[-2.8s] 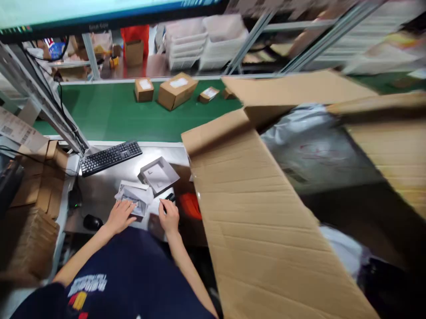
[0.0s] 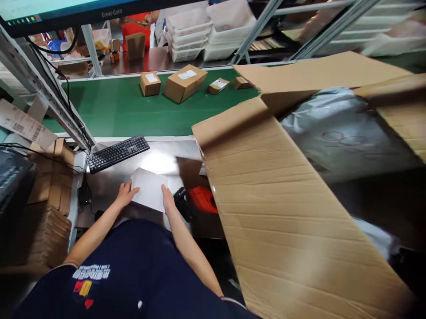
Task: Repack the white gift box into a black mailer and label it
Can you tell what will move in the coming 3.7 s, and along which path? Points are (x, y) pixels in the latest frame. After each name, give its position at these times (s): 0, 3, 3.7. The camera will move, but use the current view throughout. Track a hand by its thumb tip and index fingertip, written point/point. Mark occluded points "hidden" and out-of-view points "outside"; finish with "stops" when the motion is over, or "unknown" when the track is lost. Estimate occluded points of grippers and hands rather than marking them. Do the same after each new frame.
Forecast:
left hand: (137, 188)/(134, 182) (137, 196)/(128, 184) (144, 192)/(143, 179)
right hand: (162, 184)/(159, 185) (153, 189)/(162, 184) (148, 193)/(149, 181)

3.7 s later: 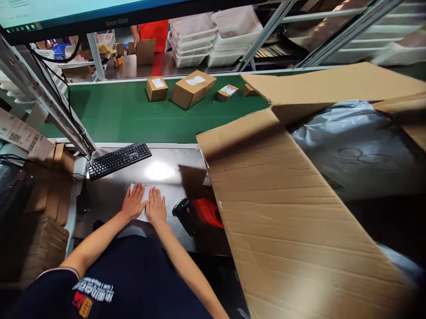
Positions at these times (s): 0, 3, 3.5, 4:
white gift box lid: (143, 202) hidden (170, 185) (232, 175)

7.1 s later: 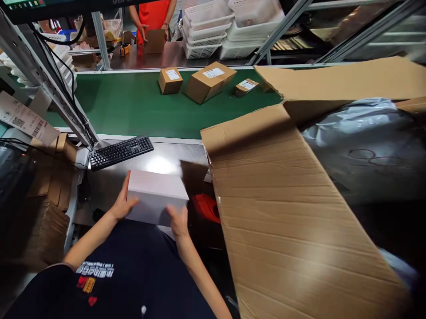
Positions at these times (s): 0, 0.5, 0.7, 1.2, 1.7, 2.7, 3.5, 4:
white gift box lid: (156, 197) (150, 192) (151, 187) (114, 156) (110, 169) (103, 186) stops
white gift box base with wrapped contents: (138, 198) (138, 198) (138, 198) (138, 198) (138, 198) (145, 194) stops
right hand: (165, 202)/(163, 192) (162, 185)/(160, 184) (160, 183)/(160, 176) (163, 174)/(164, 161) (127, 189)/(126, 168) (153, 190)/(148, 180) (156, 193)/(154, 180) (157, 185)/(153, 184)

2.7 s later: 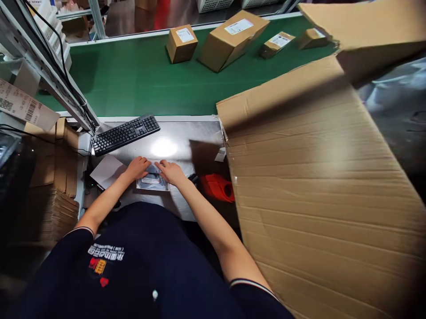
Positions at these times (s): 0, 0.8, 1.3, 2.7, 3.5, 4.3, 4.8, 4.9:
left hand: (147, 172)/(150, 164) (146, 173)/(150, 164) (151, 172)/(153, 165) (150, 181)/(152, 170) (141, 177)/(138, 164) (145, 178)/(150, 171) (147, 179)/(149, 170) (142, 177)/(143, 168)
right hand: (161, 173)/(155, 163) (165, 176)/(162, 163) (165, 168)/(160, 167) (159, 181)/(161, 173) (156, 177)/(145, 164) (151, 174)/(152, 167) stops

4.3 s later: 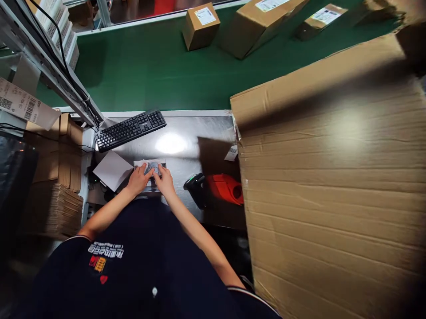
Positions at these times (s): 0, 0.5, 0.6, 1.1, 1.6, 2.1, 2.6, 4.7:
white gift box lid: (113, 170) (113, 170) (113, 170) (113, 170) (113, 170) (113, 170) (115, 171) (151, 175)
left hand: (147, 176)/(153, 169) (150, 178)/(152, 169) (145, 175)/(146, 166) (136, 173)/(140, 173) (138, 172)/(140, 167) (118, 172)/(98, 156) (111, 169)/(102, 159) (138, 181)/(137, 172)
right hand: (154, 172)/(156, 165) (155, 173)/(157, 164) (156, 174)/(157, 163) (163, 177)/(159, 171) (158, 179)/(160, 167) (173, 185)/(175, 176) (152, 176)/(151, 166) (162, 183)/(162, 183)

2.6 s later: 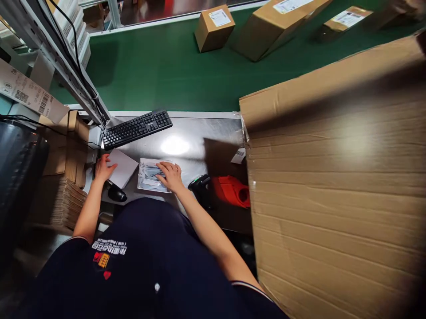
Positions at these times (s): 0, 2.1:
white gift box lid: (121, 167) (155, 173)
left hand: (116, 166)/(108, 156) (144, 179)/(143, 170)
right hand: (157, 175)/(156, 165) (167, 182)/(166, 182)

